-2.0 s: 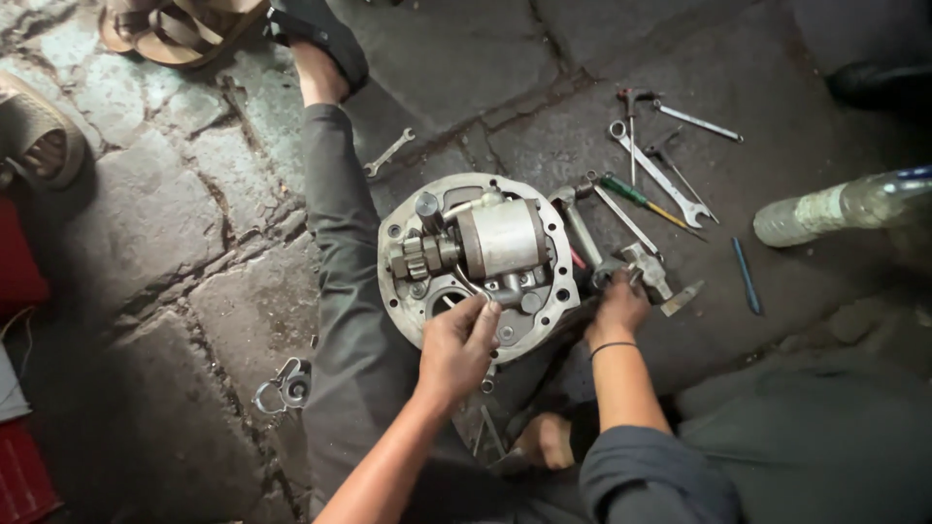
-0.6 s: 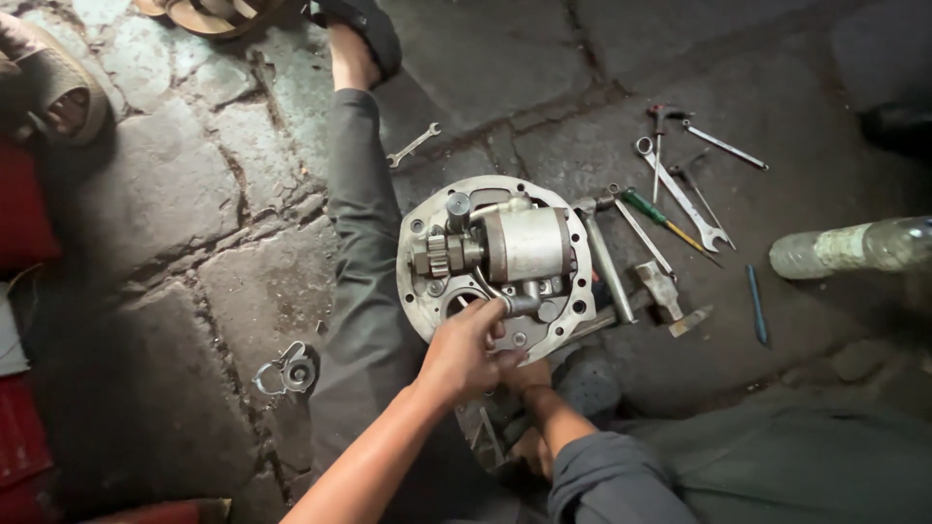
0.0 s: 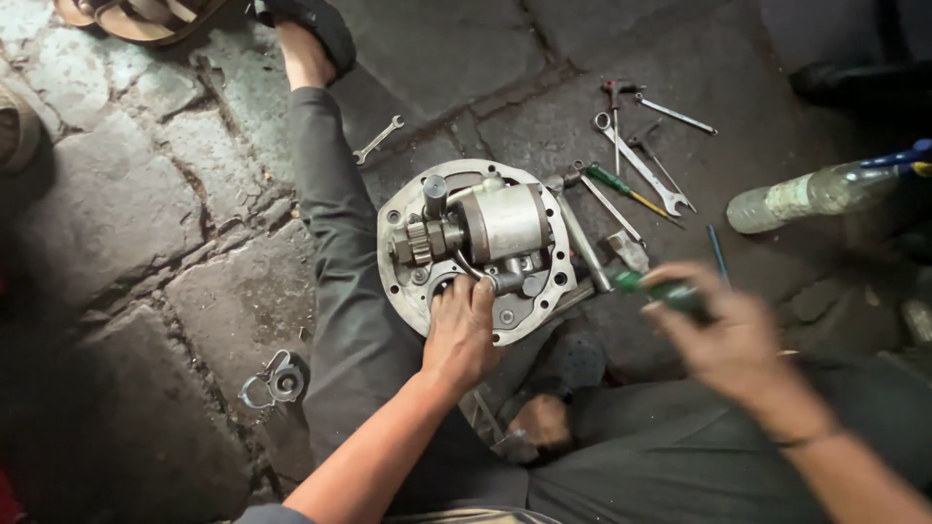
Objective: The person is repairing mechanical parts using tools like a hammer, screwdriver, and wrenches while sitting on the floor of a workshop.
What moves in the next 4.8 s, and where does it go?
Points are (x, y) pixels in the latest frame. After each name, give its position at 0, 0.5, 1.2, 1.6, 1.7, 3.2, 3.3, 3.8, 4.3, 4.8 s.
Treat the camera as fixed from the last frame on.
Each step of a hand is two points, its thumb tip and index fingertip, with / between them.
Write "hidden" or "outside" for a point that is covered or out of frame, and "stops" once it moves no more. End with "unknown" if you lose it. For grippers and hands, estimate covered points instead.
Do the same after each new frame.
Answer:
large green-handled screwdriver: (648, 287) (602, 172) (551, 245) (576, 244) (559, 251) (587, 200) (598, 232) (635, 202) (622, 231) (651, 232)
right hand: (652, 312)/(650, 284) (768, 16)/(709, 53) (632, 170)/(608, 208) (733, 182)/(660, 224) (680, 189)/(625, 229) (692, 71)/(660, 112) (705, 65)/(662, 105) (753, 67)/(711, 100) (686, 85)/(692, 109) (724, 86)/(728, 98)

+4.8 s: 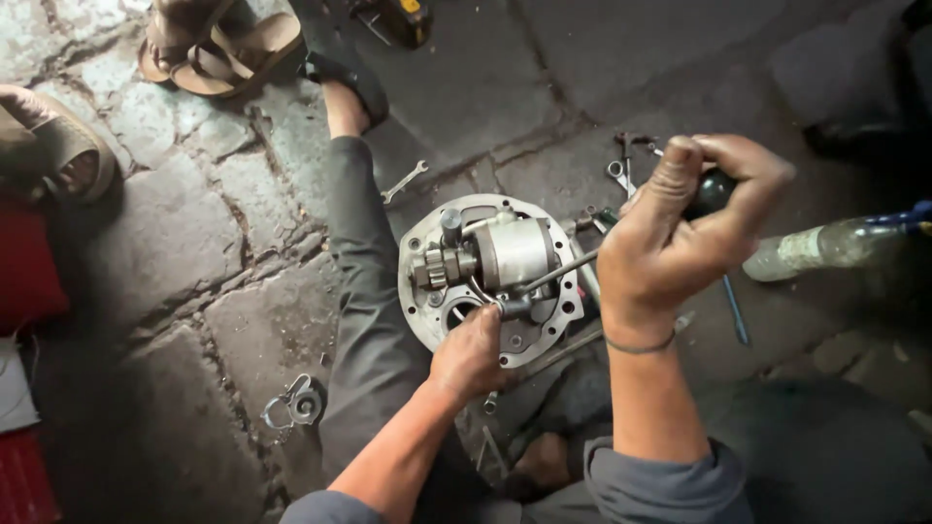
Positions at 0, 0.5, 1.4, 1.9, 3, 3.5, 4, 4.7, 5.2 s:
large green-handled screwdriver: (590, 256) (677, 268) (616, 318) stops
steel-handled claw hammer: (587, 272) (587, 272) (587, 272) (612, 256) (509, 334) (537, 322) (530, 379) (539, 351) (555, 357)
metal elbow pipe fitting: (515, 309) (510, 311) (511, 306) (506, 310) (496, 309) (503, 310) (502, 311) (500, 309) (504, 298)
left hand: (513, 370)/(496, 312) (505, 325)/(486, 314) (510, 304)/(475, 307) (482, 303)/(478, 309) (482, 314)/(479, 310) (480, 313)/(479, 311) (481, 314)/(479, 310) (475, 318)/(470, 310) (487, 309)/(476, 315)
right hand: (676, 143)/(686, 152) (718, 170)/(726, 180) (580, 313)/(613, 291) (587, 271)/(588, 285) (530, 365)/(554, 357) (537, 359)/(560, 349) (582, 406)/(575, 365) (584, 383)/(568, 348) (587, 389)/(571, 353)

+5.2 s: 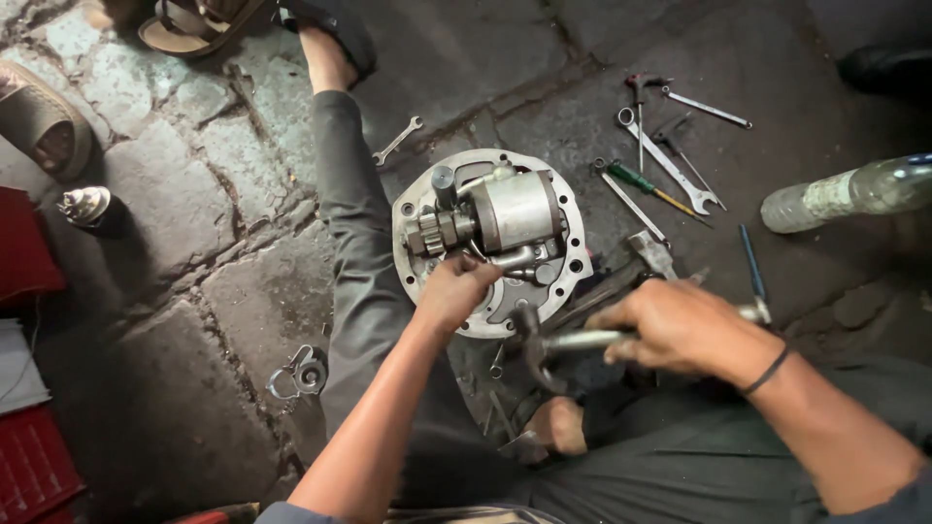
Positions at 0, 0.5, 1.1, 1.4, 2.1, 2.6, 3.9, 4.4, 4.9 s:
steel-handled claw hammer: (585, 341) (595, 333) (597, 335) (599, 333) (601, 330) (606, 332) (606, 337) (600, 335) (667, 312)
left hand: (497, 271)/(484, 277) (513, 271)/(478, 261) (519, 257)/(499, 271) (515, 250)/(513, 270) (507, 259)/(512, 265) (503, 261)/(509, 264) (493, 267)/(485, 274) (491, 269)/(486, 277) (494, 272)/(476, 275)
right hand: (608, 354)/(589, 316) (612, 354)/(589, 322) (607, 357)/(586, 326) (610, 353)/(585, 325) (609, 354)/(583, 322) (613, 354)/(585, 320) (608, 356)/(584, 327) (605, 362)/(586, 329) (665, 342)/(657, 313)

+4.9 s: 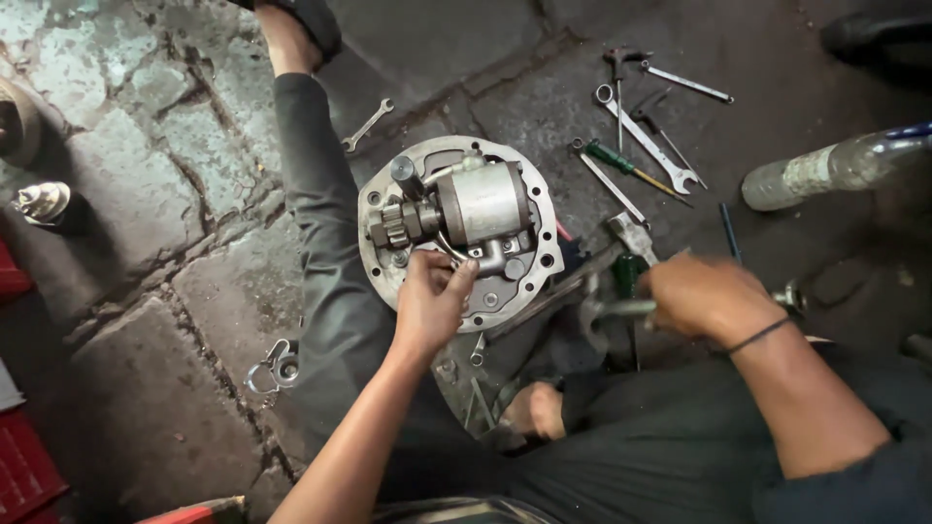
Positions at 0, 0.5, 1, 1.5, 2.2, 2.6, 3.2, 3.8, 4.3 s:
steel-handled claw hammer: (635, 309) (579, 195) (540, 318) (543, 326) (595, 214) (568, 232) (516, 261) stops
cylindrical metal filter housing: hidden hidden hidden hidden hidden hidden (603, 226) (454, 299) (439, 282)
left hand: (473, 264)/(455, 267) (476, 273)/(466, 258) (466, 266)/(464, 262) (469, 266)/(465, 259) (466, 262)/(461, 262) (462, 265)/(459, 262) (359, 277)/(368, 272) (469, 344)/(452, 262) (396, 272)/(459, 295)
right hand: (648, 330)/(640, 300) (617, 227)/(634, 210) (579, 355)/(563, 319) (577, 343)/(563, 305) (630, 221)/(639, 205) (578, 249)/(597, 231) (620, 217)/(628, 200) (491, 271)/(482, 248) (473, 298)/(467, 284)

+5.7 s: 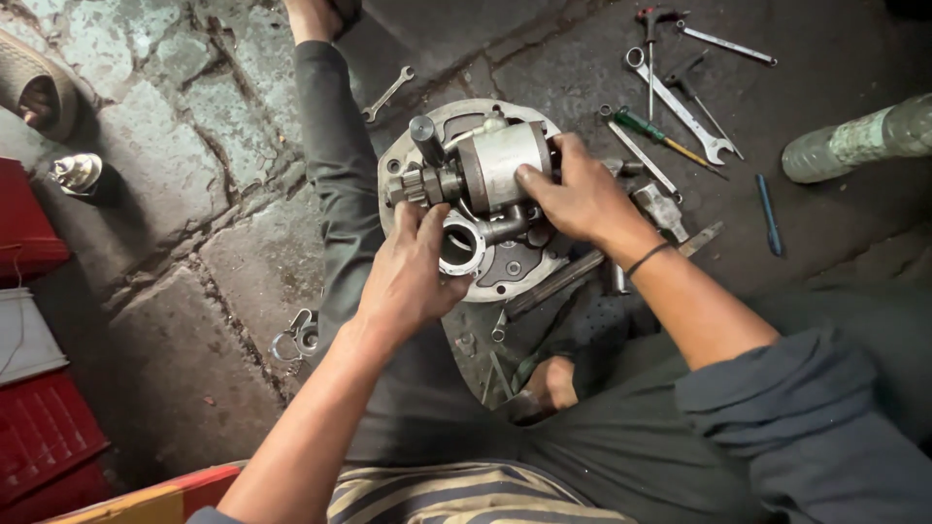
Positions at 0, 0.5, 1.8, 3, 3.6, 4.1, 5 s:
cylindrical metal filter housing: (459, 245) (468, 248) (467, 246) (466, 254) (468, 254) (464, 257) (465, 262)
left hand: (461, 278)/(443, 204) (473, 284)/(452, 214) (481, 284)/(457, 221) (458, 256)/(447, 263) (466, 256)/(458, 258) stops
right hand: (522, 174)/(555, 144) (520, 168)/(552, 137) (515, 169)/(545, 136) (545, 162)/(549, 154) (504, 220)/(581, 176) (518, 223)/(558, 206) (501, 254)/(498, 239)

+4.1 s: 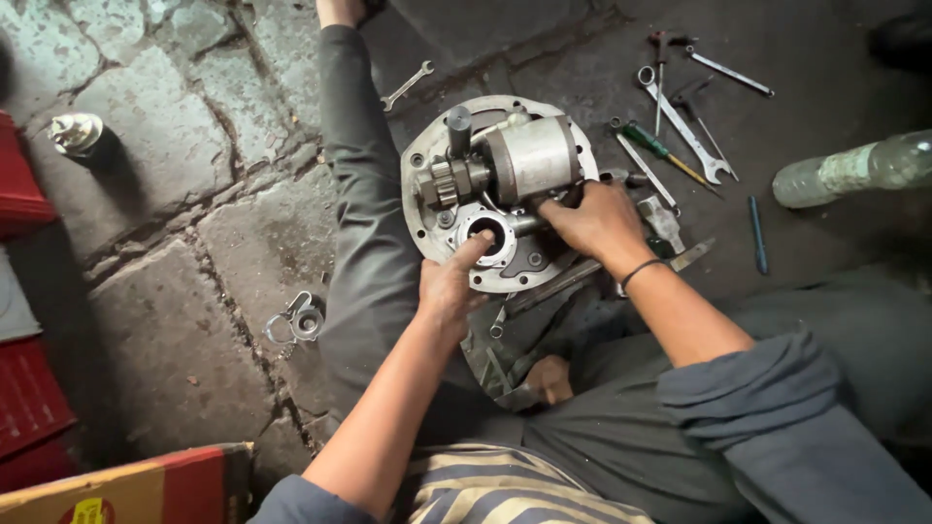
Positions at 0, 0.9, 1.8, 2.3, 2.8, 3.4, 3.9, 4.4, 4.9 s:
left hand: (490, 238)/(481, 240) (492, 239)/(478, 240) (491, 250)/(462, 232) (491, 242)/(459, 243) (490, 243)/(460, 246) (497, 272)/(476, 198) (506, 260)/(480, 211) (502, 257)/(481, 209) (495, 261)/(485, 207)
right hand: (542, 206)/(578, 194) (525, 234)/(523, 219) (517, 252)/(512, 227) (524, 241)/(498, 207) (529, 229)/(513, 203) (550, 231)/(567, 218) (533, 246)/(567, 216) (533, 216)/(570, 210) (542, 212)/(545, 215)

